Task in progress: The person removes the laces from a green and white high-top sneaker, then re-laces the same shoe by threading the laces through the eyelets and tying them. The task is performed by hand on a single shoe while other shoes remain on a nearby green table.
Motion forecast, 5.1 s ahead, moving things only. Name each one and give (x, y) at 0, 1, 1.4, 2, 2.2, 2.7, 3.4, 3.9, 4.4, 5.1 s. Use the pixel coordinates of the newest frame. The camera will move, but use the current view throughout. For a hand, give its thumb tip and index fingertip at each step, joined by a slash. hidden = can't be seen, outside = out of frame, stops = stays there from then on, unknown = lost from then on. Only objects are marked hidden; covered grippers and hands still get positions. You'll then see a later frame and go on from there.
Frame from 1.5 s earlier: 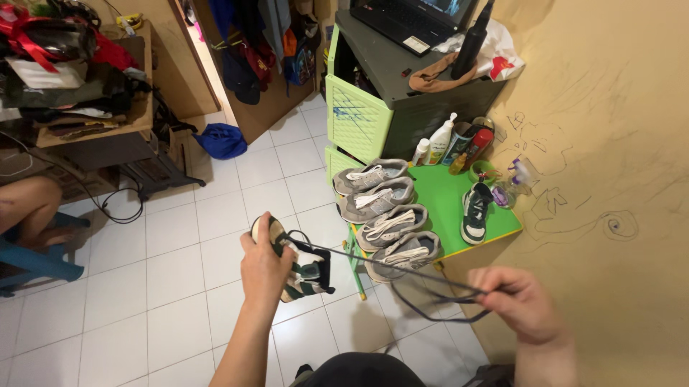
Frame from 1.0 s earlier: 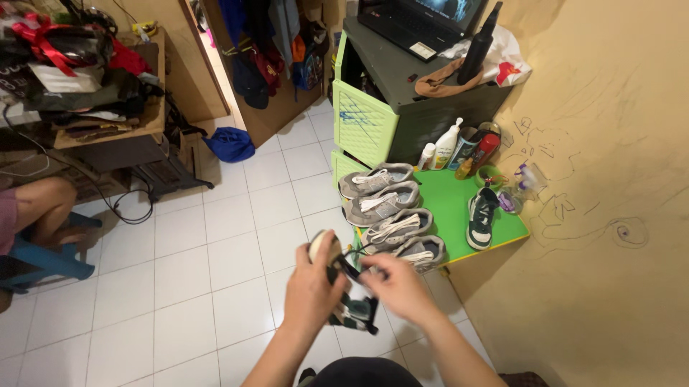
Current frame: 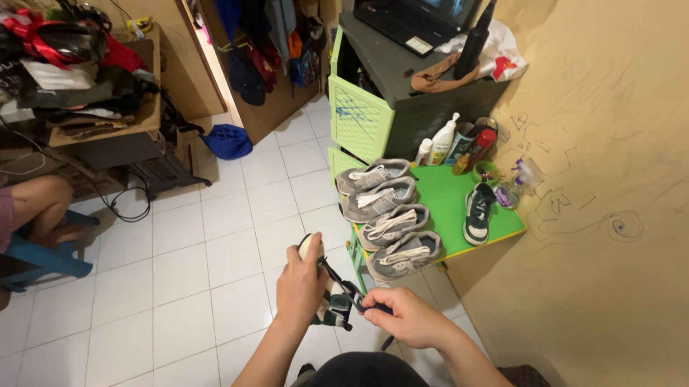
green and white high-top sneaker: (325, 288) (350, 286) (391, 275) (435, 261) (427, 238) (442, 230) stops
black shoelace: (361, 301) (373, 336) (415, 316) (496, 259) (446, 258) (455, 254) (466, 249) (414, 287) (331, 286) (318, 292)
left hand: (319, 270)/(316, 235) (329, 258)/(299, 240) (380, 255)/(353, 229) (406, 277)/(402, 257) (410, 262)/(401, 248) (414, 267)/(411, 260) (408, 284)/(404, 276) (392, 271)/(391, 258) (267, 270)/(266, 251) (167, 260)/(168, 252)
right hand: (367, 317)/(367, 316) (392, 301)/(378, 281) (417, 303)/(412, 287) (478, 252)/(485, 237) (431, 276)/(433, 277) (449, 257)/(446, 255) (460, 242)/(458, 238) (416, 302)/(404, 288) (401, 316)/(394, 298) (478, 276)/(475, 274)

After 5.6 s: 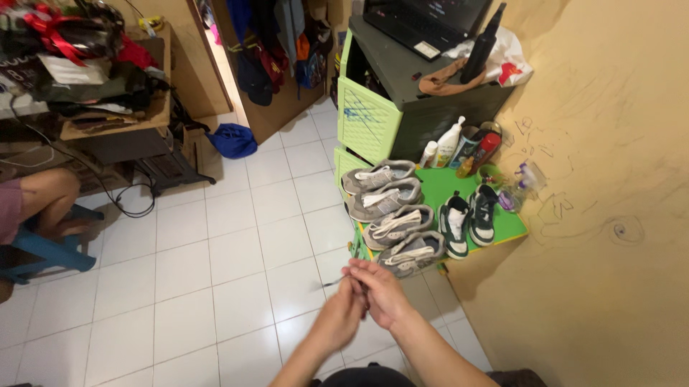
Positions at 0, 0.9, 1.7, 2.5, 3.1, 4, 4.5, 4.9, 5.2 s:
black shoelace: (347, 282) (343, 283) (342, 286) (336, 285) (342, 287) (356, 314) (363, 293) (368, 302) (376, 312)
left hand: (359, 300)/(359, 295) (341, 285)/(352, 297) (298, 239)/(305, 238) (256, 252)/(264, 247) (255, 260)/(255, 253) (349, 265)/(347, 251) (357, 275)/(359, 269) (367, 284)/(367, 277) (368, 292)/(370, 286)
right hand: (357, 268)/(351, 263) (345, 299)/(343, 292) (379, 319)/(376, 321) (396, 295)/(395, 300) (401, 293)/(396, 294) (368, 314)/(372, 284) (376, 286)/(369, 281) (377, 289)/(371, 286) (375, 296)/(370, 291)

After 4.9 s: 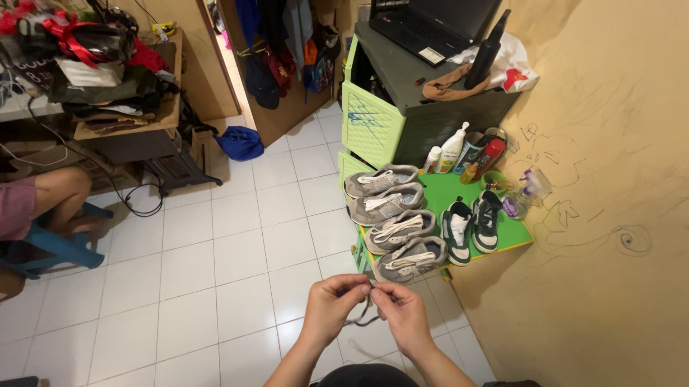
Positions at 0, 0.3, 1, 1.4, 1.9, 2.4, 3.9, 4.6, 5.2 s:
black shoelace: (366, 306) (373, 317) (364, 300) (357, 302) (335, 264) (297, 264) (326, 285) (381, 286) (379, 296)
left hand: (365, 288)/(366, 281) (366, 297)/(368, 291) (363, 285)/(362, 276) (360, 284)/(363, 278) (278, 232)/(280, 227) (167, 225)/(164, 222) (258, 235)/(260, 229) (375, 286)/(377, 277) (378, 290)/(381, 279)
right hand: (375, 294)/(369, 290) (373, 301)/(369, 296) (366, 290)/(366, 289) (364, 292)/(364, 285) (378, 286)/(368, 278) (409, 298)/(402, 294) (418, 290)/(415, 286) (388, 288)/(383, 278) (388, 288)/(386, 282)

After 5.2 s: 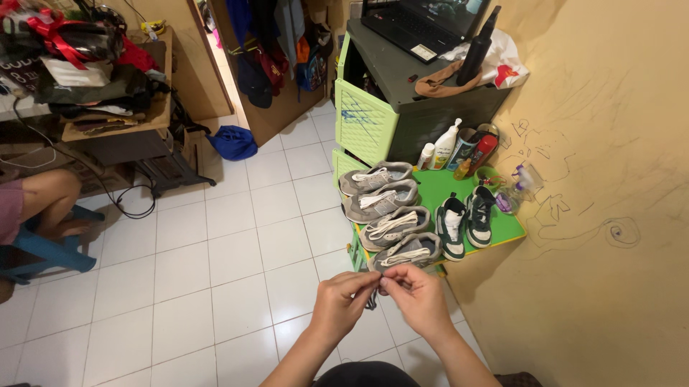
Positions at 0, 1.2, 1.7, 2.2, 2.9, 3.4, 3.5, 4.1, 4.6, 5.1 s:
black shoelace: (376, 290) (332, 258) (342, 265) (373, 302) (402, 287) (461, 241) (464, 227) (448, 202) (440, 209) (457, 206)
left hand: (374, 284)/(377, 273) (258, 235)/(256, 227) (271, 245)/(269, 238) (368, 303)/(373, 292) (395, 281)/(397, 277) (453, 227)/(452, 226) (458, 215)/(457, 213) (432, 210)/(430, 206) (427, 209)/(425, 204) (438, 204)/(438, 200)
right hand: (384, 282)/(382, 276) (412, 283)/(404, 277) (418, 285)/(415, 282) (377, 297)/(375, 293) (390, 297)/(403, 275) (456, 242)/(460, 233) (459, 230)/(462, 224) (440, 215)/(440, 208) (435, 221)/(446, 202) (462, 226)/(472, 214)

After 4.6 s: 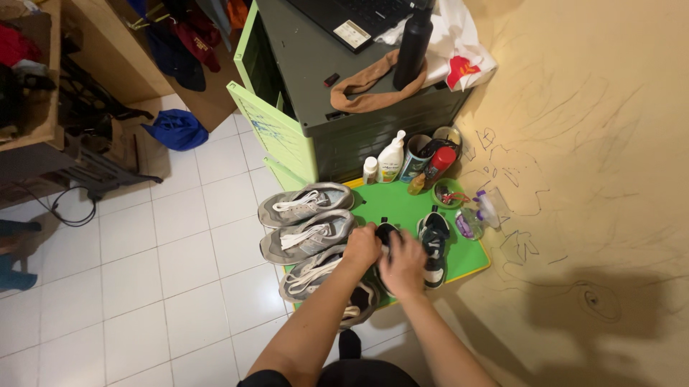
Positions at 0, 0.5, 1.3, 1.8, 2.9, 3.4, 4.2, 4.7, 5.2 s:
black shoelace: (386, 243) (399, 254) stops
green and white high-top sneaker: (434, 248) (430, 251) (366, 306) (281, 363) outside outside outside outside outside
left hand: (376, 237)/(375, 229) (381, 242)/(382, 234) (350, 310)/(341, 265) (249, 383)/(240, 332) outside outside outside outside outside
right hand: (383, 255)/(396, 231) (422, 250)/(435, 236) (378, 321)/(392, 280) outside/(333, 331) outside outside/(309, 372) (360, 356)/(366, 327) outside outside

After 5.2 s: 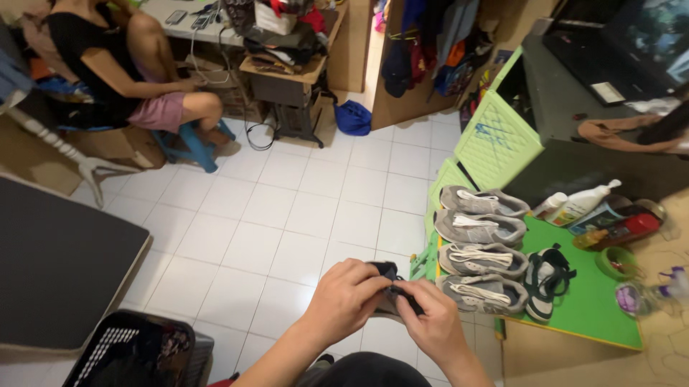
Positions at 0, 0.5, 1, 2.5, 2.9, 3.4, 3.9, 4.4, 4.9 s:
green and white high-top sneaker: (388, 288) (409, 293) (403, 304) (405, 295) (394, 292) (413, 318) (430, 325) (429, 341) (421, 331)
left hand: (380, 298)/(387, 283) (369, 298)/(371, 284) (385, 304)/(392, 293) (392, 295)/(390, 284) (386, 303)/(390, 290) (389, 320)/(396, 311) (399, 328)/(407, 321) (404, 339)/(412, 330) (398, 329)/(406, 323)
right hand: (398, 298)/(398, 283) (389, 305)/(393, 297) (401, 309)/(404, 299) (411, 294)/(411, 281) (403, 310)/(407, 300) (411, 319)/(402, 310) (449, 283)/(450, 269) (434, 337)/(422, 324) (425, 339)/(421, 327)

